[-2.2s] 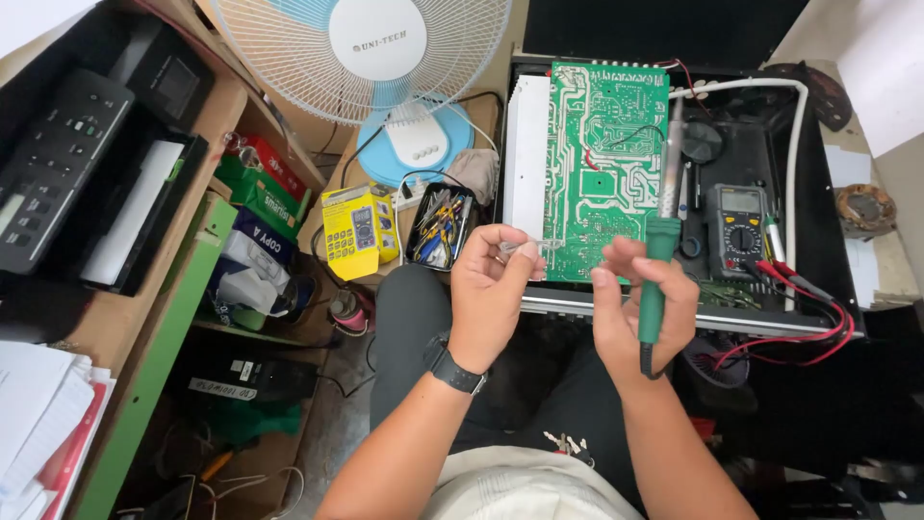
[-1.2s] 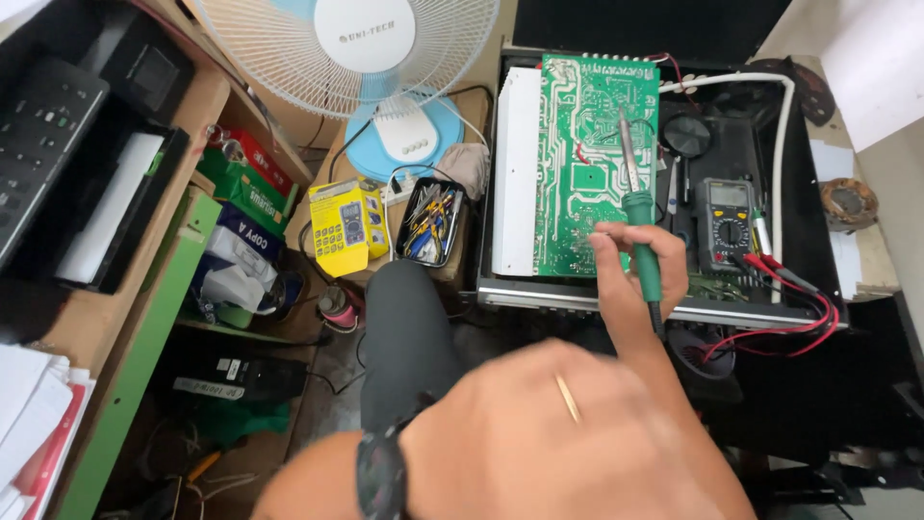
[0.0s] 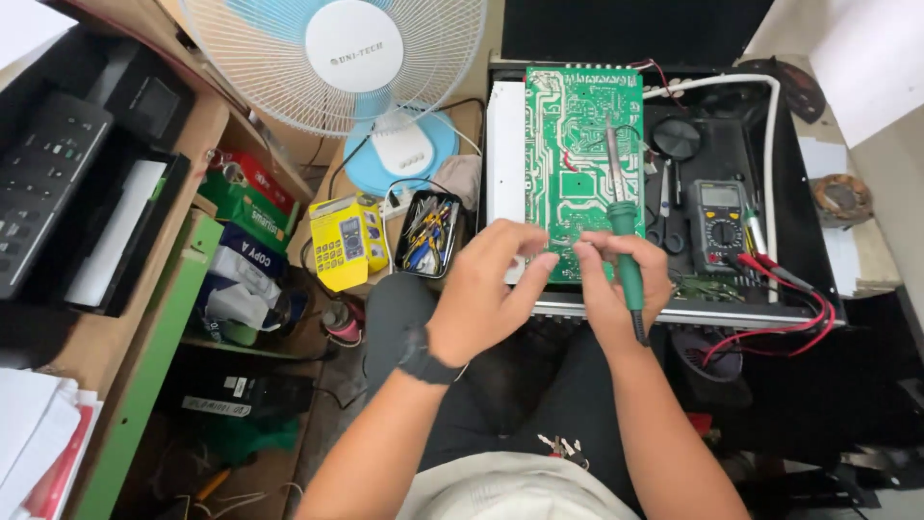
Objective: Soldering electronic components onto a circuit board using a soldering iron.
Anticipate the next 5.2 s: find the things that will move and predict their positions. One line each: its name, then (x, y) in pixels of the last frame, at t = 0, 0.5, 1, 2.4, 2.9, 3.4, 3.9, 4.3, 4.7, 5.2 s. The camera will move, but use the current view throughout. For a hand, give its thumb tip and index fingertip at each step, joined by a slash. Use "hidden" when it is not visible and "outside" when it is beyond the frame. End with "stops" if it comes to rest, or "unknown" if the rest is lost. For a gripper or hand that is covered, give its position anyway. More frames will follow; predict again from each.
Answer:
green-handled soldering iron: (622, 220) (605, 223) (619, 221) (598, 220) (616, 217) (620, 221) (704, 239) (706, 240) (691, 244) (687, 246)
small coil of solder wire: (531, 257) (552, 255) (544, 255) (520, 259) (512, 267) (501, 260) (503, 265) (512, 267) stops
left hand: (555, 259)/(555, 245) (550, 254)/(565, 245) (540, 255)/(554, 252) (542, 251)/(545, 249) (540, 254)/(543, 255) (524, 247)/(521, 250) (525, 249)/(519, 250) (532, 251)/(529, 251) stops
right hand: (578, 245)/(610, 240) (572, 256)/(599, 245) (591, 247)/(609, 243) (573, 251)/(591, 247) (592, 245)/(606, 244) (627, 250)/(624, 237) (715, 254)/(731, 247) (728, 249)/(733, 244) (714, 249)/(717, 245) (707, 251)/(711, 245)

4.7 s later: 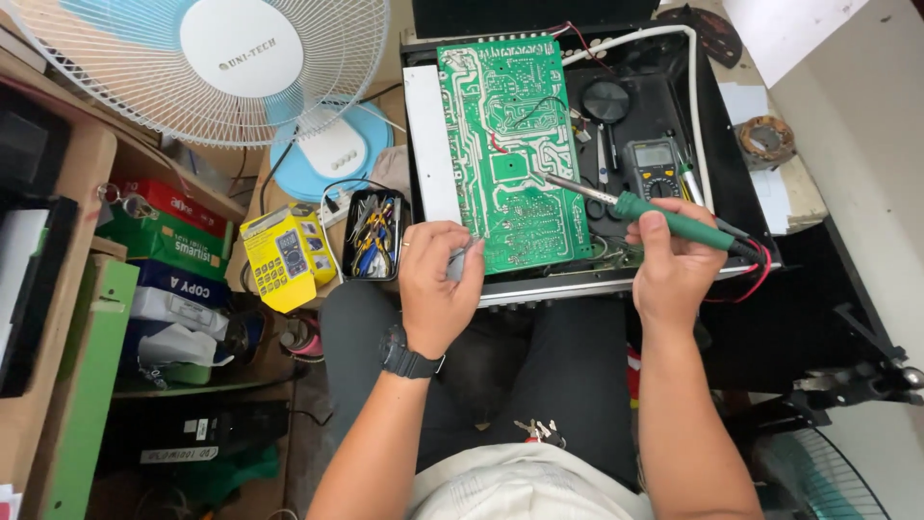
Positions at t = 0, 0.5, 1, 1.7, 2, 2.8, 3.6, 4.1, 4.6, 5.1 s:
green-handled soldering iron: (630, 207) (626, 209) (628, 209) (634, 195) (644, 189) (613, 138) (617, 139) (621, 145) (615, 143) (614, 142)
small coil of solder wire: (458, 263) (459, 261) (465, 259) (483, 258) (484, 259) (486, 261) (492, 268) (488, 272) (474, 252) (474, 244)
left hand: (477, 241)/(470, 246) (477, 241)/(471, 245) (479, 242)/(475, 244) (484, 257)/(496, 247) (486, 262)/(496, 247) (492, 259)/(497, 248) (504, 265)/(502, 256) (502, 263)/(498, 256) (512, 264)/(482, 250) (420, 169)/(403, 151)
right hand: (651, 209)/(654, 204) (645, 211)/(649, 204) (649, 215)/(652, 210) (631, 223)/(643, 209) (643, 217)/(641, 209) (582, 165)/(566, 169) (562, 170)/(570, 165) (570, 167)/(573, 168) (558, 170)/(568, 167) (555, 177)/(566, 173)

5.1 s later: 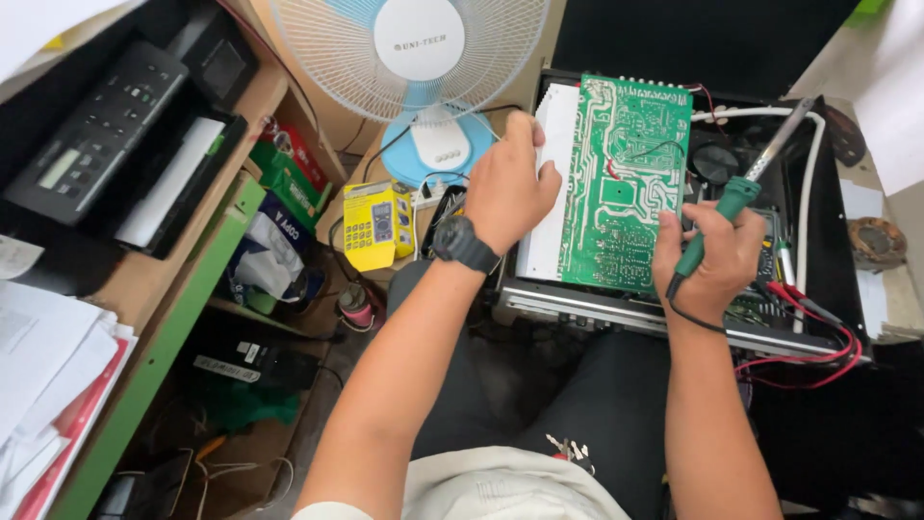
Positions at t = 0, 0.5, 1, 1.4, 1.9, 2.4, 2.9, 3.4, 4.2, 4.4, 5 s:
green-handled soldering iron: (739, 192) (730, 194) (664, 212) (642, 218) (646, 218) (706, 249) (758, 269) (752, 269) (731, 270) (732, 270) (799, 295)
small coil of solder wire: (577, 249) (579, 243) (580, 236) (583, 236) (578, 233) (530, 225) (533, 231) (541, 231) (541, 231) (541, 231) (547, 248)
left hand: (548, 172)/(541, 152) (583, 238)/(571, 215) (586, 238)/(588, 233) (590, 235)/(589, 237) (583, 230)/(581, 232) (542, 214)/(543, 220) (551, 217)/(547, 225) (560, 217)/(557, 228) (562, 217)/(556, 230) (562, 217)/(557, 230) (572, 232)/(565, 238)
right hand: (670, 211)/(684, 209) (674, 212)/(680, 212) (615, 234)/(622, 235) (616, 237)/(605, 241) (627, 237)/(616, 241) (713, 275)/(727, 250) (791, 281)/(774, 271) (792, 277)/(759, 265) (742, 279)/(749, 263) (737, 280)/(748, 264) (805, 315)/(836, 306)

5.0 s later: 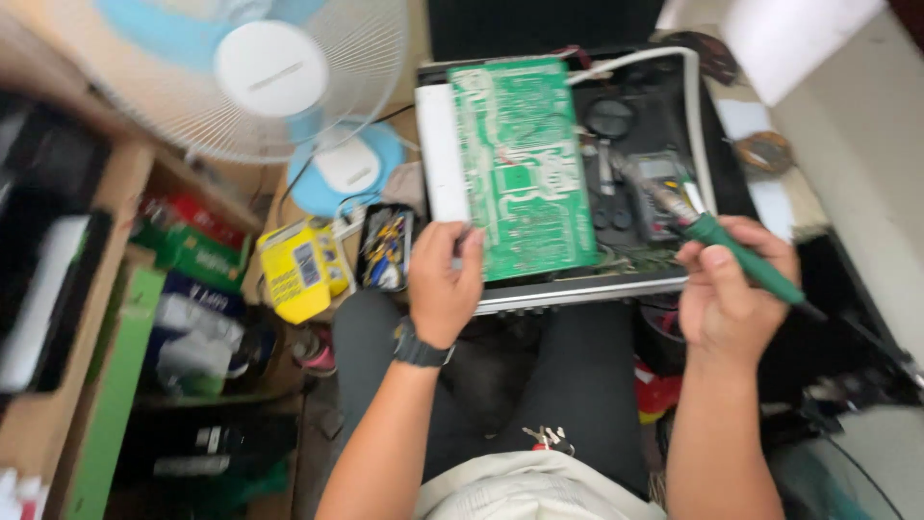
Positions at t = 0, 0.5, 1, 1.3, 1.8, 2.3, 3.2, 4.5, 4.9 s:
green-handled soldering iron: (705, 231) (829, 228) (817, 212) (805, 202) (805, 191) (807, 196) (794, 198) (805, 198) (807, 196)
right hand: (714, 249)/(738, 233) (830, 230)/(854, 223) (805, 219)/(821, 206) (795, 212)/(805, 197) (797, 203)/(819, 187) (801, 197)/(821, 197) (789, 209)/(800, 195) (802, 200)/(818, 199) (796, 206)/(809, 194)

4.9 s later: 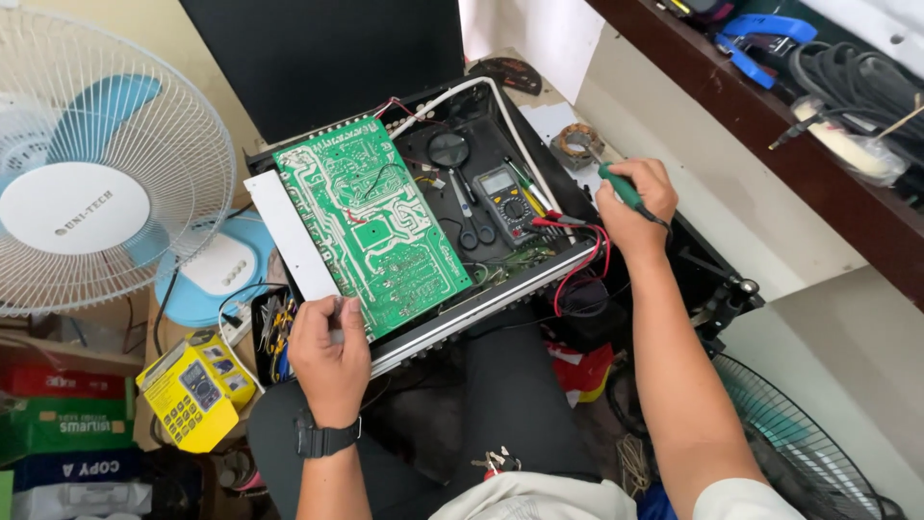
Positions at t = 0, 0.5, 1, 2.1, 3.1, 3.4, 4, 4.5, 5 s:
green-handled soldering iron: (609, 173) (601, 176) (610, 178) (625, 166) (603, 169) (603, 169) (620, 187) (546, 230) (469, 253)
small coil of solder wire: (336, 326) (336, 329) (336, 328) (338, 324) (341, 327) (340, 326) (341, 325) (328, 328) (316, 327)
left hand: (348, 300)/(347, 311) (347, 299)/(348, 311) (347, 300)/(349, 311) (350, 299)/(350, 309) (356, 304)/(350, 308) (356, 304)/(350, 309) (356, 300)/(352, 308) (329, 304)/(332, 301) (322, 304)/(325, 307)
right hand: (606, 183)/(609, 171) (602, 184)/(604, 171) (613, 169)/(619, 175) (636, 167)/(642, 164) (605, 177)/(607, 166) (600, 171)/(607, 171) (648, 181)/(639, 191) (575, 222)/(557, 220) (487, 255)/(484, 242)

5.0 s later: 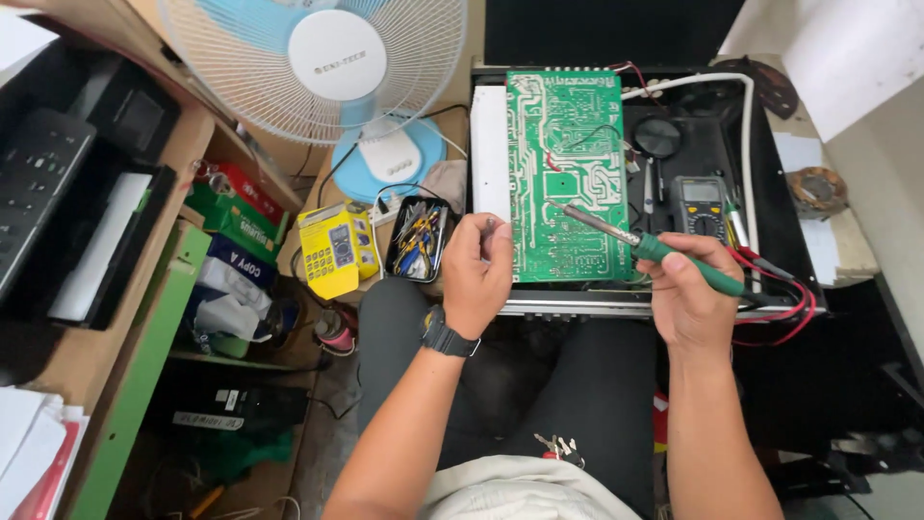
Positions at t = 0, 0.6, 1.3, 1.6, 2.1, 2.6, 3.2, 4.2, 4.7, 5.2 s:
green-handled soldering iron: (650, 248) (644, 253) (642, 254) (641, 252) (642, 252) (642, 252) (648, 243) (629, 276) stops
right hand: (669, 259)/(671, 246) (663, 256)/(664, 244) (661, 258)/(661, 247) (662, 258)/(660, 247) (662, 257)/(661, 245) (661, 256)/(661, 246) (663, 263)/(672, 245) (642, 286)/(652, 276) stops

